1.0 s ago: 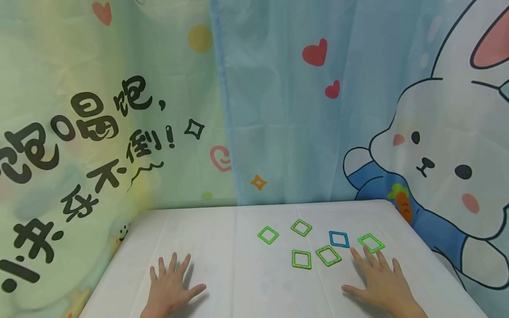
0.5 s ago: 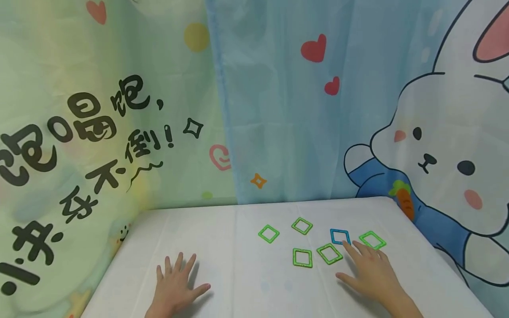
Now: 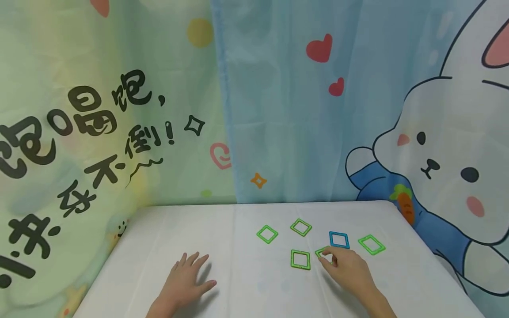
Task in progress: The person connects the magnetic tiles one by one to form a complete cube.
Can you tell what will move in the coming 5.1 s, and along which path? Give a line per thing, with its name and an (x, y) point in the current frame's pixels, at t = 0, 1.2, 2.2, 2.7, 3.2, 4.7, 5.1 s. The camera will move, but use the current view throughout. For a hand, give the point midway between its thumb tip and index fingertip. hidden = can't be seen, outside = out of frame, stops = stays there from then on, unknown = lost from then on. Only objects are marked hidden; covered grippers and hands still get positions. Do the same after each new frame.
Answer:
green square magnetic tile: (267, 234) (267, 234) (267, 234) (268, 235) (267, 237) (262, 270) (263, 278)
left hand: (231, 261) (268, 240) (277, 232) (280, 232) (278, 234) (272, 264) (272, 271)
right hand: (332, 250) (299, 249) (301, 247) (304, 246) (316, 245) (319, 254) (318, 257)

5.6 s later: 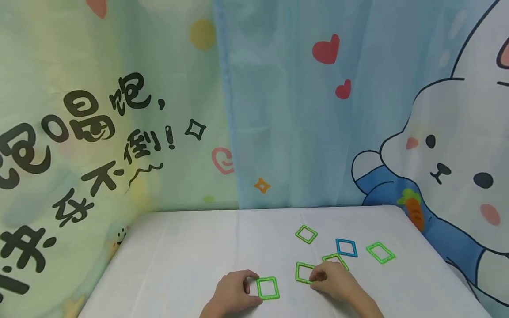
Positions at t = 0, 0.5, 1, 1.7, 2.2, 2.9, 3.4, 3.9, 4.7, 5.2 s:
green and red square magnetic tile: (305, 273) (303, 274) (299, 264) (283, 262) (269, 266) (267, 271) stops
left hand: (277, 280) (278, 280) (277, 279) (277, 279) (277, 278) (276, 278) (277, 278) (276, 278) (275, 268) (274, 268)
right hand: (323, 274) (318, 272) (317, 255) (303, 253) (291, 255) (288, 259) (287, 258) (286, 258) (285, 258) (290, 268)

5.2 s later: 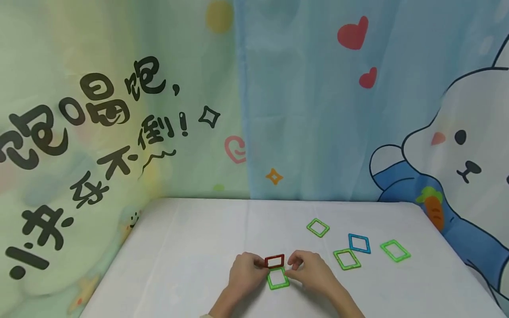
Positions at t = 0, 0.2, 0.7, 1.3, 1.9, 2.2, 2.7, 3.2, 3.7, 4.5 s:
right hand: (300, 262) (302, 272) (303, 270) (303, 258) (303, 253) (329, 244) (369, 255) (368, 258) (365, 257) (365, 255)

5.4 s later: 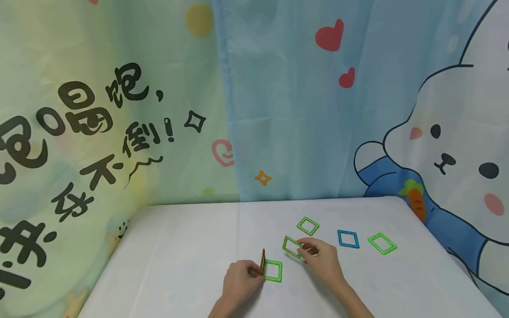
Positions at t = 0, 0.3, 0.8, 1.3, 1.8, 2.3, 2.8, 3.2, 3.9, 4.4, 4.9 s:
green and red square magnetic tile: (263, 262) (263, 262) (263, 262) (263, 262) (263, 262) (263, 262) (263, 262) (263, 262) (264, 269) (262, 271) (260, 273)
green square magnetic tile: (293, 247) (284, 248) (275, 252) (273, 252) (273, 253) (273, 254) (274, 255) (274, 255) (269, 256) (269, 258) (269, 261)
left hand: (279, 268) (279, 268) (279, 268) (279, 267) (279, 267) (275, 250) (282, 245) (279, 244) (279, 255) stops
right hand: (311, 240) (304, 241) (295, 244) (293, 244) (293, 244) (293, 245) (294, 249) (294, 249) (288, 246) (288, 247) (289, 253)

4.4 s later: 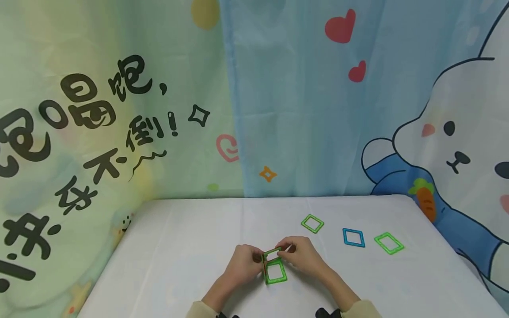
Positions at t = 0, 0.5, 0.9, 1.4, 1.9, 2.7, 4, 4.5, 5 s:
green and red square magnetic tile: (265, 269) (263, 270) (262, 270) (261, 271) (261, 271) (263, 276) (265, 279) stops
green square magnetic tile: (273, 256) (272, 259) (273, 260) (273, 263) (273, 263) (270, 263) (260, 260) stops
green square magnetic tile: (313, 223) (313, 223) (313, 223) (313, 223) (313, 223) (313, 223) (305, 226) (289, 246) (278, 258)
right hand: (292, 245) (293, 251) (293, 252) (294, 262) (294, 263) (311, 236) (323, 219) (308, 239) (298, 251)

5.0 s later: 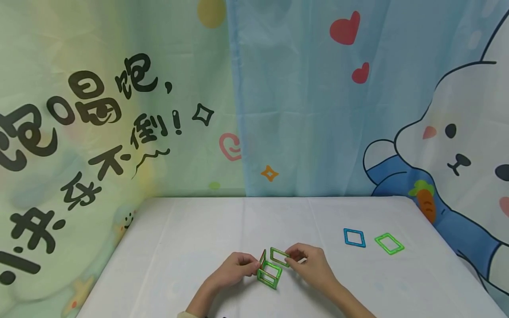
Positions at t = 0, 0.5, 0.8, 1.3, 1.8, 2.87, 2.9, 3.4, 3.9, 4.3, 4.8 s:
green square magnetic tile: (280, 257) (276, 259) (274, 259) (273, 259) (274, 259) (275, 259) (275, 259) (274, 260) (268, 258) stops
right hand: (299, 250) (296, 253) (295, 253) (295, 252) (295, 252) (317, 244) (320, 244) (375, 237) (404, 238) (401, 241) (399, 244)

